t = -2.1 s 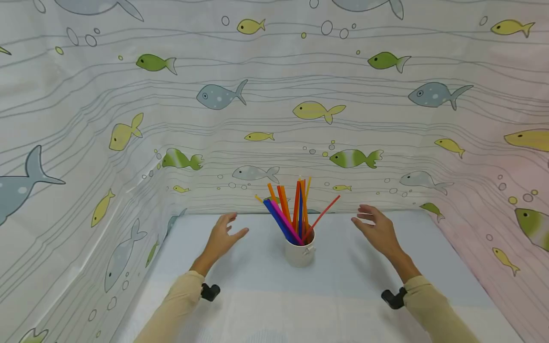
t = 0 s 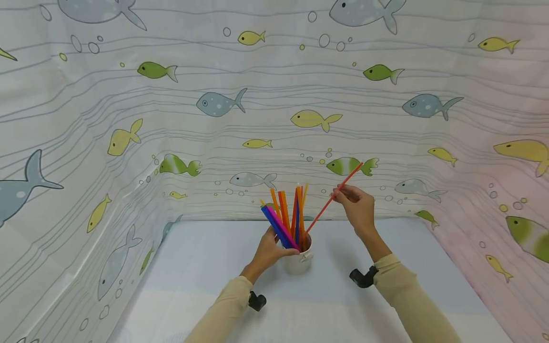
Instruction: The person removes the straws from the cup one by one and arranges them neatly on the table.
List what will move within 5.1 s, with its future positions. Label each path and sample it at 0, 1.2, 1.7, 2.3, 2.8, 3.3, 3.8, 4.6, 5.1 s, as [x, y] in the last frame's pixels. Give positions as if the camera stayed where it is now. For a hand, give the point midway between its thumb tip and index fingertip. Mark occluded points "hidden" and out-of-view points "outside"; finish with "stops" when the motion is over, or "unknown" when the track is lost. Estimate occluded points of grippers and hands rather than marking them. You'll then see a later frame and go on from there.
red straw: [333, 197] [329, 253] [329, 266] [327, 270] stops
right hand: [332, 191] [325, 238] [322, 251] [321, 256] [319, 258] [319, 258] [315, 220] [296, 212] [294, 214]

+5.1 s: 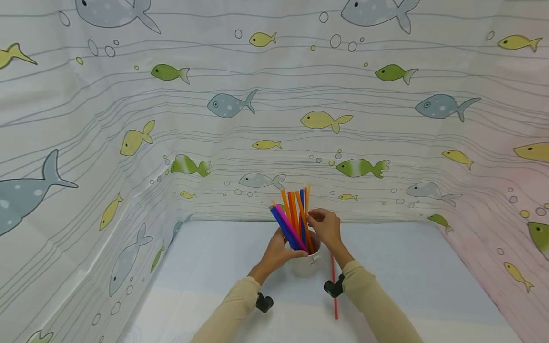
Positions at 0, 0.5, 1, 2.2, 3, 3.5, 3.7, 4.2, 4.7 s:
yellow straw: [306, 217] [307, 218] [310, 213] [342, 219] [340, 263] [340, 272] [339, 275] stops
right hand: [303, 215] [302, 215] [304, 209] [337, 209] [335, 250] [334, 259] stops

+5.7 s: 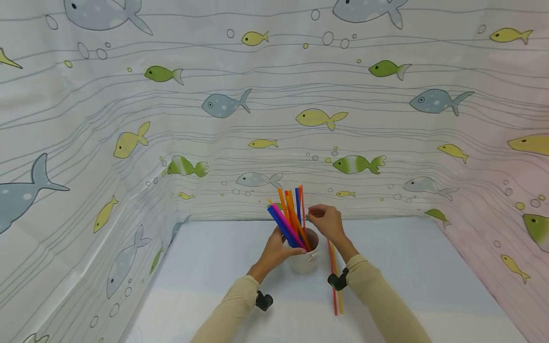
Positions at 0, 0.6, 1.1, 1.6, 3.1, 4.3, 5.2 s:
red straw with white tip: [304, 218] [303, 218] [303, 217] [309, 203] [339, 234] [341, 271] [339, 272]
right hand: [303, 213] [298, 217] [299, 217] [304, 202] [336, 222] [337, 258] [335, 260]

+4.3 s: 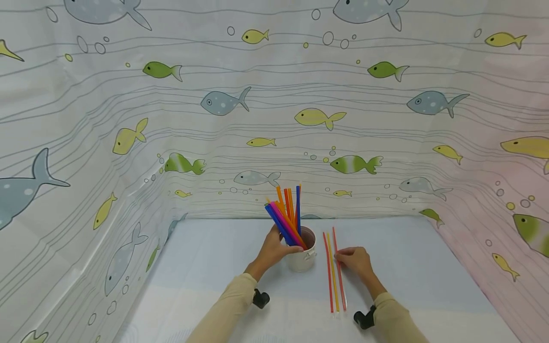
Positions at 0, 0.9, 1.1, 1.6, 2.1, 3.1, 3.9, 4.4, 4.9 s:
red straw with white tip: [339, 268] [338, 267] [337, 266] [333, 266] [348, 283] stops
yellow straw: hidden hidden hidden hidden hidden hidden [297, 217] [301, 211] [316, 191]
right hand: [333, 256] [332, 258] [331, 259] [333, 260] [331, 233] [295, 214] [294, 214] [297, 206] [314, 183]

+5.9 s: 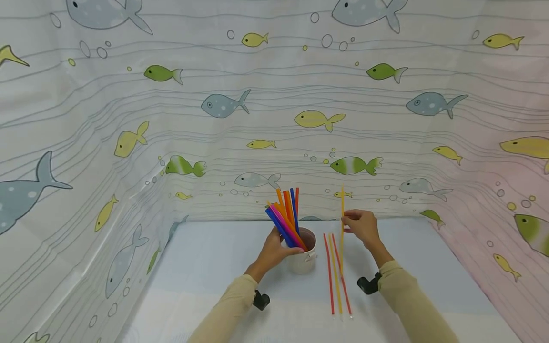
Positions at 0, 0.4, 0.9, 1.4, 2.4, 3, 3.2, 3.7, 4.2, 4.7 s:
yellow straw: [342, 231] [345, 250] [345, 264] [346, 269] [346, 272] [344, 273] [344, 273] [337, 249] stops
right hand: [338, 216] [340, 235] [339, 249] [338, 254] [338, 257] [338, 258] [338, 258] [332, 238] [293, 218] [283, 223]

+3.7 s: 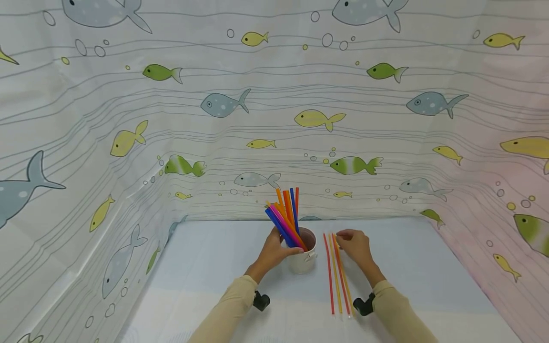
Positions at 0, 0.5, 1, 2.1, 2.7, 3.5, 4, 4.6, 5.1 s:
yellow straw: hidden [284, 226] [285, 226] [285, 223] [284, 223] [291, 201] [319, 177] [345, 207] [348, 243]
right hand: [332, 238] [293, 218] [283, 223] [278, 222] [278, 222] [287, 194] [316, 175] [342, 202] [343, 228]

